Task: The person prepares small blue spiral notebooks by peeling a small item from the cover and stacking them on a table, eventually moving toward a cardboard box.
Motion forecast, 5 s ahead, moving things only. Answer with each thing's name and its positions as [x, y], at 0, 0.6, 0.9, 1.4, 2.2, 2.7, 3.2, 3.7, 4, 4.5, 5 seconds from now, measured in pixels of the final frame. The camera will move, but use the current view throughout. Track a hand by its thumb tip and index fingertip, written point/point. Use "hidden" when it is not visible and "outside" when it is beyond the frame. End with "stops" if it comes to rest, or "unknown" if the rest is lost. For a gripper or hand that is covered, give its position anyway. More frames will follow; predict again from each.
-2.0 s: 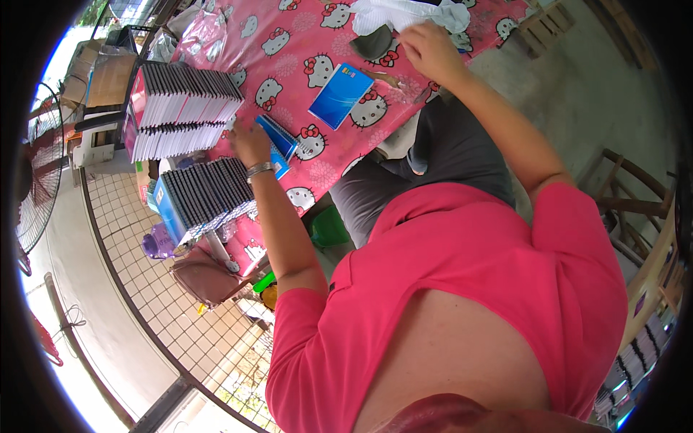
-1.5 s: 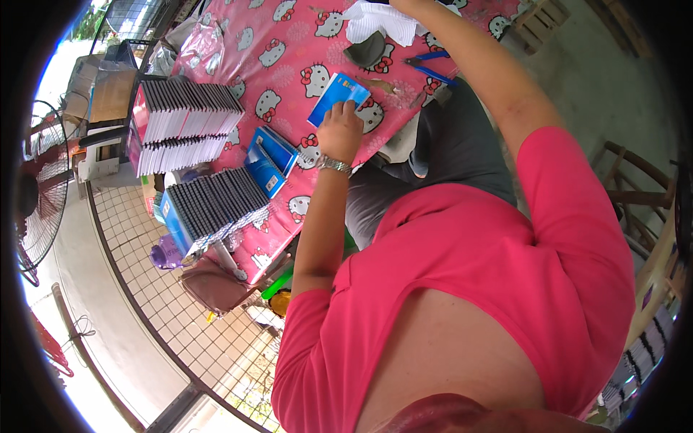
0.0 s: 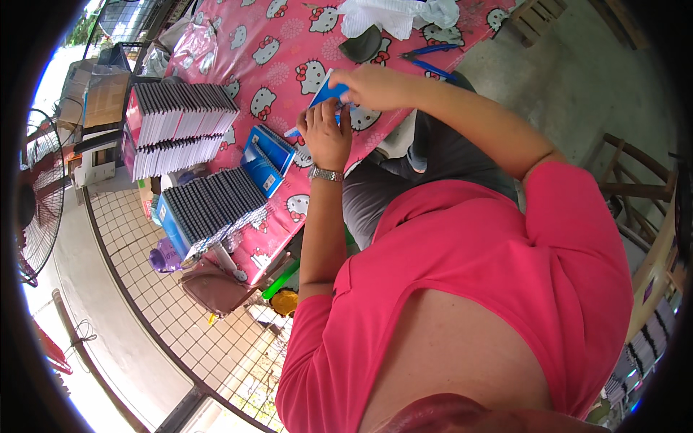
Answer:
dark gray stone: [362, 45] [344, 90] [336, 96] [329, 92] [349, 51] stops
blue-handled pliers: [427, 58] [427, 58] [427, 58] [427, 58] [427, 58] [329, 128] [324, 142] [411, 67] [419, 64] stops
small blue notebook: [322, 117] [328, 114] [329, 113] [325, 115] [324, 102] [324, 100] [326, 100] [251, 163] [257, 148] stops
small blue notebook: [328, 93] [328, 93] [328, 93] [328, 93] [328, 93] [328, 93] [328, 93] [328, 93] [328, 93] [345, 89] [374, 130]
left hand: [344, 109]/[336, 100] [342, 117]/[324, 109] [329, 119]/[318, 109] [316, 122]/[306, 111] [297, 118]/[294, 113] [298, 117]/[295, 116] [300, 126]/[298, 124] [254, 178]/[258, 184] [264, 165]/[255, 174] [349, 108]/[333, 100] [364, 146]/[355, 128]
right hand: [342, 98]/[333, 81] [354, 102]/[338, 98] [348, 99]/[325, 97] [335, 105]/[310, 104] [377, 60]/[370, 37] [343, 132]/[330, 109] [314, 140]/[315, 136] [408, 71]/[404, 54] outside outside outside

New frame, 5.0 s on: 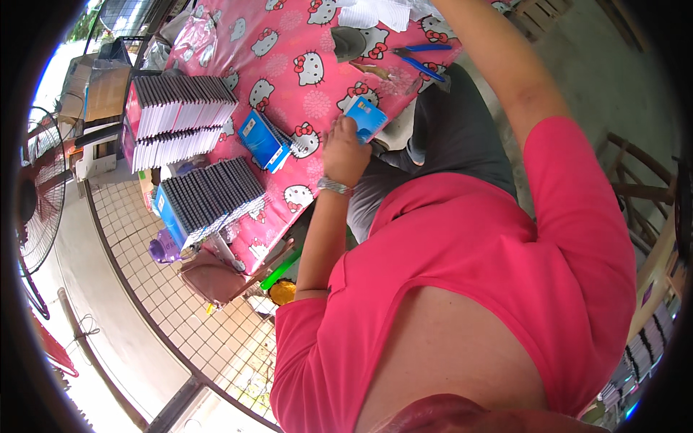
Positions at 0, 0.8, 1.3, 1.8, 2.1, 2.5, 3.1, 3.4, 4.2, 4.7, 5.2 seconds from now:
dark gray stone: [348, 43] [348, 43] [348, 43] [348, 43] [348, 43] [332, 70] [353, 117] [351, 109] [329, 110] [346, 44] [346, 44]
blue-handled pliers: [418, 57] [418, 57] [418, 57] [418, 57] [418, 57] [418, 57] [418, 57] [418, 57] [418, 57] [375, 91] [320, 142]
small blue notebook: [362, 121] [317, 120] [316, 128] [318, 128] [316, 128] [314, 131] [335, 125] [330, 125] [324, 125] [309, 117] [313, 116]
left hand: [362, 138]/[352, 121] [337, 105]/[327, 95] [342, 118]/[340, 106] [348, 120]/[343, 107] [352, 120]/[343, 110] [338, 123]/[326, 117] [353, 129]/[338, 120] [353, 129]/[337, 119] [328, 132]/[318, 122] [313, 128]/[309, 124] [315, 129]/[311, 125]
right hand: outside [350, 111]/[340, 91] [369, 102]/[358, 98] [366, 110]/[357, 102] [356, 112]/[347, 97] [352, 81]/[337, 78] [362, 112]/[346, 111] [363, 113]/[347, 108] [338, 113]/[320, 115] [379, 57]/[375, 35] [336, 144]/[322, 125]

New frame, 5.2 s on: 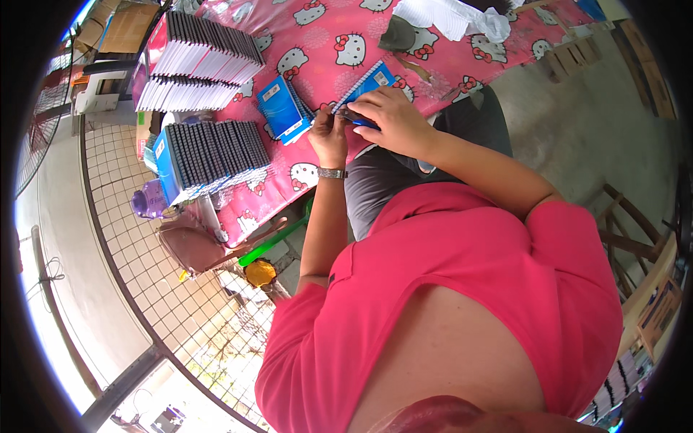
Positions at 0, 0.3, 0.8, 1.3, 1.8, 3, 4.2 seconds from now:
blue-handled pliers: [360, 120] [369, 138] [414, 73] stops
small blue notebook: [366, 91] [367, 91] [284, 108] [316, 101] hidden hidden hidden
small stack of blue spiral notebooks: [288, 115] [288, 115] [288, 115] [317, 109] [387, 117] [376, 114] [160, 145]
left hand: [341, 110]/[338, 105] [344, 115]/[337, 108] [274, 88]/[259, 77] [302, 105]/[299, 89] [328, 101]/[326, 82] [379, 122]/[379, 102] [152, 163]/[155, 148]
right hand: [364, 129]/[355, 106] [356, 131]/[352, 119] [331, 90]/[329, 74] [326, 112]/[328, 94] [389, 116]/[398, 88] [386, 134]/[398, 100] [146, 186]/[173, 135]

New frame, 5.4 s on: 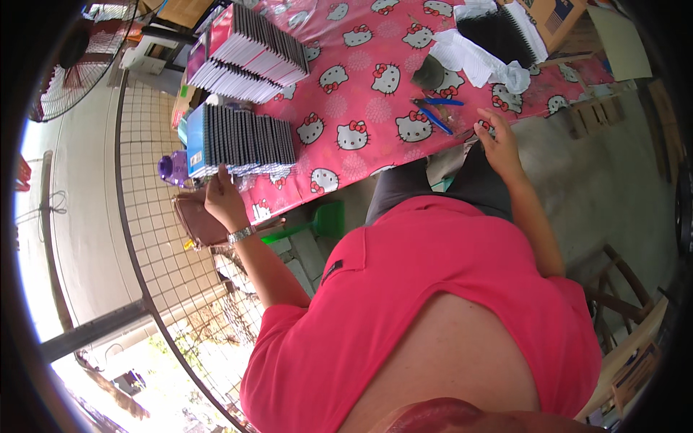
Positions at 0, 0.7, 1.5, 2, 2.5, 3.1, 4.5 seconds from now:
left hand: [221, 165]/[226, 175] [208, 174]/[213, 178] [481, 87]/[488, 85] unknown
right hand: [477, 126]/[482, 111] [456, 126]/[462, 109] [500, 141]/[506, 125] [612, 230]/[615, 223] [651, 228]/[651, 226] [653, 237]/[649, 232] [619, 102]/[612, 85]

